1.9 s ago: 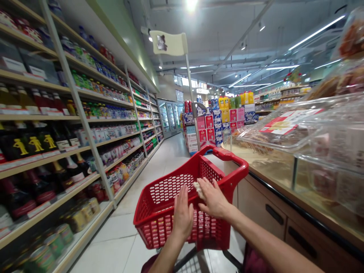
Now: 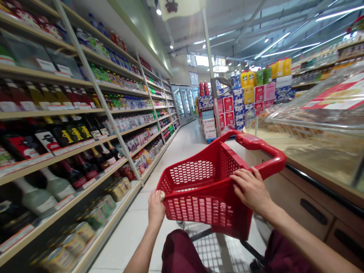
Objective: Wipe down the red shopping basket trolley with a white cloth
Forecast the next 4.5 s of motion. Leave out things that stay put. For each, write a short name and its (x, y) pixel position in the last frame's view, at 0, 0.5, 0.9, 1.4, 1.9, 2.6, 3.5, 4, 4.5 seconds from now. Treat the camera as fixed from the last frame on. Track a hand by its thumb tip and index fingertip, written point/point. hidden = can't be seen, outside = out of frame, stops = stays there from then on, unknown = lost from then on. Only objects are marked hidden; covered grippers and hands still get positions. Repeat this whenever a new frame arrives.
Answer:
white cloth: (162, 196) (162, 192) (189, 188) (197, 185) (186, 191) (167, 191) (176, 190) stops
left hand: (165, 199)/(171, 187) (167, 199)/(173, 186) (189, 190)/(193, 180) (193, 188)/(197, 179) (194, 190)/(197, 180) (168, 195)/(172, 183) (178, 191)/(182, 182) (179, 191)/(183, 181) (178, 192)/(181, 183)
right hand: (236, 183)/(230, 178) (237, 183)/(232, 178) (248, 167)/(245, 166) (245, 170)/(241, 168) (245, 172)/(240, 169) stops

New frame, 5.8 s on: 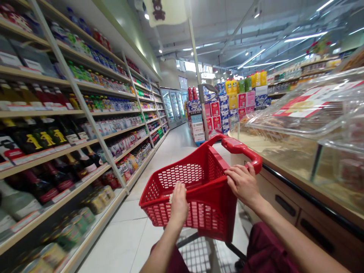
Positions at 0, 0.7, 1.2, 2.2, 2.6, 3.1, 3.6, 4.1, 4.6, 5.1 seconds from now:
white cloth: (172, 199) (197, 186) (193, 195) (222, 172) (230, 200) (222, 196) (195, 187) (166, 218) (198, 212) (206, 185)
left hand: (181, 194)/(185, 184) (205, 188)/(202, 171) (181, 206)/(182, 189) (189, 207)/(189, 187) (193, 208)/(193, 188) (189, 209)/(189, 190) (167, 217)/(166, 199) (148, 228)/(149, 207) (171, 215)/(175, 194) (189, 211)/(192, 190)
right hand: (228, 175)/(224, 173) (216, 182)/(210, 174) (192, 192)/(192, 192) (233, 178)/(225, 176) (239, 207)/(229, 200) (227, 205)/(219, 199) (200, 208)/(194, 204) (165, 230)/(163, 229) (195, 220)/(190, 216) (211, 207)/(204, 201)

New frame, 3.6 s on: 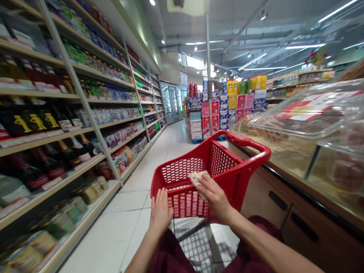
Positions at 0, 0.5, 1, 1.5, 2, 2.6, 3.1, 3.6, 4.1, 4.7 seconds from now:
white cloth: (198, 180) (167, 209) (199, 203) (209, 179) (223, 182) (239, 173) (256, 158) (256, 155) (234, 166) (250, 153)
left hand: (168, 208)/(167, 191) (149, 217)/(150, 198) (173, 206)/(176, 186) (190, 202)/(194, 183) (196, 201)/(201, 182) (195, 202)/(201, 182) (195, 202)/(201, 181) (196, 202)/(200, 182) stops
right hand: (203, 200)/(197, 196) (167, 219)/(164, 219) (197, 210)/(192, 208) (213, 199)/(207, 194) (227, 196)/(220, 190) (247, 187)/(238, 181) (262, 179)/(251, 173) (256, 166)/(245, 162) (246, 171)/(236, 168) (250, 168)/(240, 162)

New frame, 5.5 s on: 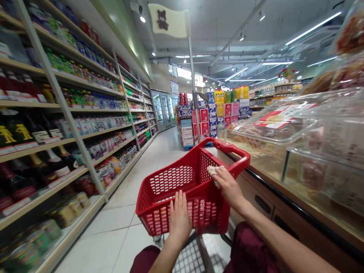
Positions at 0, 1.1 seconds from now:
white cloth: (213, 172) (180, 190)
left hand: (183, 218)/(184, 195) (145, 233)/(145, 210)
right hand: (215, 183)/(207, 179) (179, 203)/(173, 197)

